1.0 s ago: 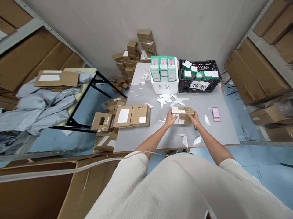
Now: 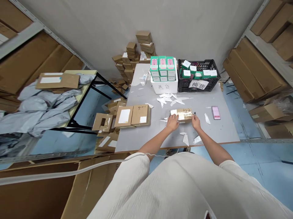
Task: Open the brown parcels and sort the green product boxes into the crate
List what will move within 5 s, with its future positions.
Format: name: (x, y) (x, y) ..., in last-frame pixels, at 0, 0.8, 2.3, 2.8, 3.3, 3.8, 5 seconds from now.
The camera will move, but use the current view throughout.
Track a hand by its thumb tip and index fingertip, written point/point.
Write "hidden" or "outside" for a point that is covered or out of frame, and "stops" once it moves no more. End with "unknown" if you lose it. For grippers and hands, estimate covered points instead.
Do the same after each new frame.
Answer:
small brown taped parcel with white labels: (182, 115) (170, 116) (174, 114) (174, 116) (179, 118) stops
black and yellow utility knife: (195, 114) (195, 114) (195, 114) (195, 114) (194, 118) (196, 118) (178, 117)
left hand: (179, 123)/(179, 116) (165, 120)/(166, 114) (173, 117)/(169, 112) (165, 120)/(165, 116) (170, 122)/(169, 117) (172, 128)/(175, 120) (174, 130)/(177, 121)

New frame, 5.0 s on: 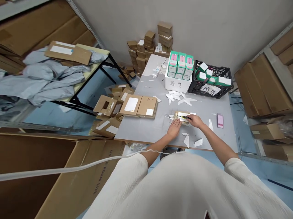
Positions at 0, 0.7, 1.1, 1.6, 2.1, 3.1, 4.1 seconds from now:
black and yellow utility knife: (188, 117) (187, 117) (186, 117) (188, 117) (199, 118) (202, 122) (201, 123)
left hand: (178, 130)/(182, 121) (179, 130)/(183, 122) (178, 130)/(182, 122) (177, 130)/(181, 121) (177, 129)/(181, 121) (186, 125)/(190, 119) (187, 124)/(190, 119)
right hand: (187, 119)/(185, 117) (187, 118)/(185, 118) (187, 118)/(186, 117) (189, 118)/(188, 118) (201, 119)/(199, 120) (205, 124)/(202, 124) (200, 123)/(201, 126)

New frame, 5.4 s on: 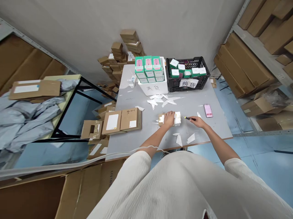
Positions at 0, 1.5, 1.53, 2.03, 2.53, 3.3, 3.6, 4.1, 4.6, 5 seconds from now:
black and yellow utility knife: (190, 119) (187, 115) (186, 115) (173, 114) (182, 120) (184, 116) (184, 116) (187, 117) (188, 117) (189, 121)
left hand: (173, 118)/(175, 113) (175, 120)/(175, 113) (175, 121)/(174, 113) (169, 125)/(168, 119) (172, 119)/(170, 115) (171, 127)/(178, 117) (173, 125)/(177, 118) stops
right hand: (190, 120)/(188, 119) (188, 118)/(188, 114) (187, 117)/(187, 113) (174, 116)/(174, 114) (180, 119)/(181, 118) (182, 117)/(184, 117) (184, 117)/(185, 119) (189, 119)/(188, 119) (189, 118)/(187, 118) (189, 121)/(189, 121)

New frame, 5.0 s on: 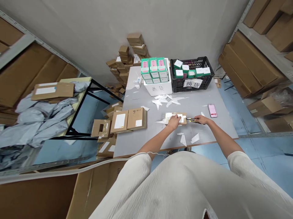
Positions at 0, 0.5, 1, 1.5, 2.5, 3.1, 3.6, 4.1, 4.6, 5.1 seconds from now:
black and yellow utility knife: (193, 120) (194, 117) (193, 121) (193, 120) (187, 115) (189, 118) (191, 114) (190, 112) (180, 115) (178, 115)
left hand: (178, 124)/(180, 119) (178, 118)/(180, 112) (178, 118)/(179, 114) (177, 118)/(180, 113) (170, 124)/(166, 116) (173, 126)/(167, 116) (171, 122)/(167, 116) (170, 122)/(171, 117) (170, 125)/(174, 118) (170, 124)/(174, 119)
right hand: (193, 121)/(193, 121) (194, 117)/(195, 118) (194, 123)/(191, 119) (194, 122)/(192, 118) (186, 118)/(187, 116) (188, 120)/(189, 119) (189, 116)/(191, 117) (190, 113)/(190, 113) (181, 116)/(179, 115) (178, 115)/(177, 114)

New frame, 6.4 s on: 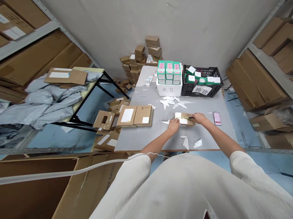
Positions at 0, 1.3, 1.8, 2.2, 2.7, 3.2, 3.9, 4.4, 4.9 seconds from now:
black and yellow utility knife: (191, 118) (204, 121) (198, 119) (202, 120) (202, 125) (203, 127) (201, 124) (202, 122) (197, 116)
left hand: (178, 125)/(179, 121) (187, 124)/(189, 119) (186, 125)/(189, 120) (187, 126)/(189, 120) (187, 125)/(189, 120) (187, 125)/(190, 120) (186, 119)/(189, 116) (185, 120)/(188, 115) (185, 123)/(185, 117)
right hand: (190, 119)/(191, 119) (205, 123)/(204, 123) (201, 119)/(199, 120) (202, 121)/(203, 122) (201, 125)/(202, 128) (201, 127)/(203, 130) (202, 127)/(200, 123) (203, 125)/(201, 121) (198, 119)/(197, 116)

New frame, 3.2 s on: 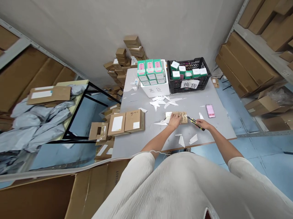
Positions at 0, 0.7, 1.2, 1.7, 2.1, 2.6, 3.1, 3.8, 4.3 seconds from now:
black and yellow utility knife: (195, 122) (193, 120) (194, 118) (188, 112) (183, 112) (185, 119) (191, 116) (190, 120) (187, 119)
left hand: (180, 123)/(182, 117) (178, 117)/(180, 113) (177, 118)/(180, 112) (178, 121)/(177, 115) (171, 122)/(170, 119) (181, 121)/(173, 114) (177, 127)/(177, 115) (176, 126)/(179, 119) (176, 126)/(179, 121)
right hand: (193, 122)/(196, 125) (195, 122)/(192, 118) (196, 120)/(193, 117) (190, 115)/(189, 112) (183, 115)/(182, 113) (182, 119)/(184, 119) (189, 116)/(190, 117) (189, 120)/(190, 121) (189, 119)/(188, 120)

